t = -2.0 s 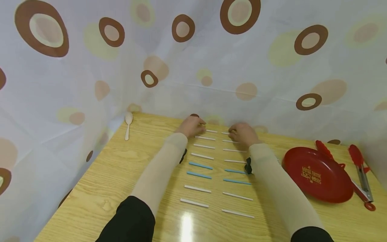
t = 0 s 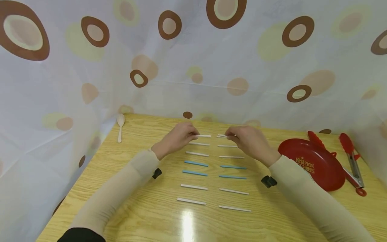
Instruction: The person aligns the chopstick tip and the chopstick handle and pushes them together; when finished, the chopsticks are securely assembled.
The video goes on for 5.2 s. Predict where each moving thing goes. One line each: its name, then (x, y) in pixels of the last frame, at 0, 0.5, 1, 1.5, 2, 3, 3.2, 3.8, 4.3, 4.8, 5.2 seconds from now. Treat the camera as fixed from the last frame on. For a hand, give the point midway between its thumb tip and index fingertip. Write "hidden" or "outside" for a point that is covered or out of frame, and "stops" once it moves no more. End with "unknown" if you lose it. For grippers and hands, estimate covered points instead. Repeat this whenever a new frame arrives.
white chopstick handle: (201, 136) (203, 137) (202, 138) (201, 139) (203, 138) (205, 138) (205, 139) (199, 139) (164, 136) (150, 138) (141, 141)
white chopstick tip: (227, 136) (220, 140) (219, 139) (219, 139) (219, 138) (217, 138) (216, 140) (210, 134) (172, 125) (156, 128) (147, 129)
left hand: (203, 136) (205, 138) (204, 138) (203, 139) (205, 139) (207, 138) (206, 139) (200, 141) (167, 140) (152, 139) (147, 140)
right hand: (230, 137) (224, 140) (223, 140) (223, 141) (225, 140) (223, 138) (222, 139) (217, 135) (226, 133) (228, 135) (228, 136)

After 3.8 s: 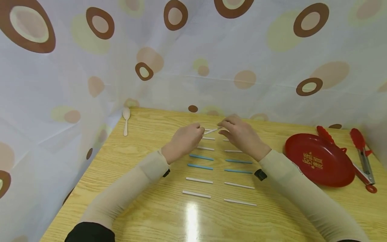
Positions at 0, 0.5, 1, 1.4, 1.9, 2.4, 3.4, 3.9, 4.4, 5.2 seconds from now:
white chopstick handle: (205, 134) (170, 130) (155, 133) (147, 135) (144, 140) (148, 131) (143, 141) stops
white chopstick tip: (216, 129) (178, 120) (162, 123) (153, 123) stops
left hand: (205, 135) (172, 134) (158, 134) (152, 134) (152, 135) (156, 132) (206, 124) (206, 126) (209, 128) (208, 129)
right hand: (223, 130) (231, 128) (234, 130) (234, 131) (234, 132) (234, 133) (234, 132) (236, 131) (236, 131) (238, 130)

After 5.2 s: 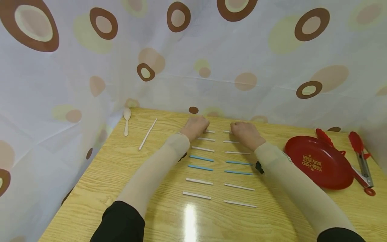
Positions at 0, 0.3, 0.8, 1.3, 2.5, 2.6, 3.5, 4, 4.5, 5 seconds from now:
white chopstick handle: (208, 131) (209, 129) (207, 128) (209, 131) (212, 134) (212, 134) (201, 136) (166, 131) (151, 142) (151, 141)
white chopstick tip: (230, 132) (233, 129) (233, 130) (227, 133) (223, 135) (223, 135) (212, 130) (172, 121) (159, 126) (158, 125)
left hand: (208, 130) (211, 129) (208, 129) (211, 132) (214, 136) (215, 136) (202, 139) (168, 135) (159, 135) (159, 136)
right hand: (239, 131) (241, 130) (238, 131) (231, 134) (229, 135) (229, 136) (221, 131) (233, 140) (235, 142) (236, 143)

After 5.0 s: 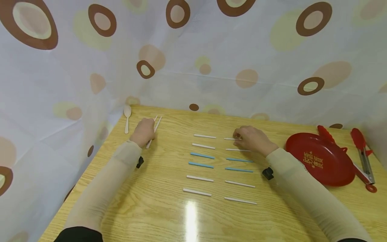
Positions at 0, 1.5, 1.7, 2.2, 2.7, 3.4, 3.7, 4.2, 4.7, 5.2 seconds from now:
white chopstick handle: (205, 136) (208, 137) (209, 137) (210, 135) (206, 131) (203, 127) (205, 126) (211, 126) (215, 127) (215, 127)
white chopstick tip: (232, 139) (232, 138) (232, 139) (233, 137) (235, 134) (237, 130) (236, 127) (230, 127) stops
left hand: (160, 133) (212, 138) (213, 138) (211, 134) (208, 131) (206, 128) (209, 127) (215, 126) (217, 128) (218, 128)
right hand: (236, 141) (236, 139) (236, 139) (239, 136) (240, 135) (242, 130) (241, 129) (235, 128) stops

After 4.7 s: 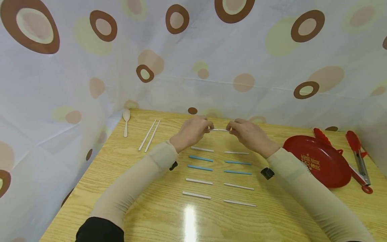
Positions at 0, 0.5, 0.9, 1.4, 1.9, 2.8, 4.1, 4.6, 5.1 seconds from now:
white chopstick handle: (213, 130) (213, 130) (215, 128) (216, 128) (212, 136) (209, 138) (161, 144) (156, 144) (156, 146)
white chopstick tip: (226, 130) (225, 130) (227, 129) (225, 129) (220, 134) (221, 133) (170, 126) (165, 127) (164, 127)
left hand: (215, 130) (216, 130) (217, 129) (216, 128) (214, 136) (208, 140) (171, 134) (167, 134) (166, 135)
right hand: (232, 132) (231, 131) (232, 131) (230, 130) (226, 134) (225, 133) (233, 151) stops

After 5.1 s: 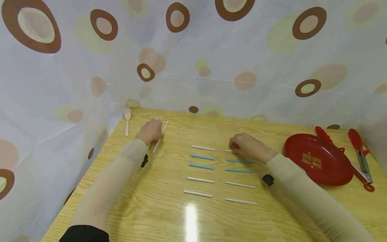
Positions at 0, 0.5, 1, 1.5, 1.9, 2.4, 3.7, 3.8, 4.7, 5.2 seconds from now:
white chopstick handle: (204, 147) (204, 147) (204, 147) (207, 149) (207, 148) (207, 142) (211, 128) stops
white chopstick tip: (230, 151) (230, 151) (230, 151) (230, 150) (231, 150) (238, 142) (229, 130) (229, 130) (225, 130) (225, 131)
left hand: (167, 134) (174, 132) (203, 143) (211, 148) (211, 148) (211, 142) (214, 130) stops
right hand: (233, 149) (234, 150) (233, 150) (234, 150) (234, 150) (239, 141) (233, 131) stops

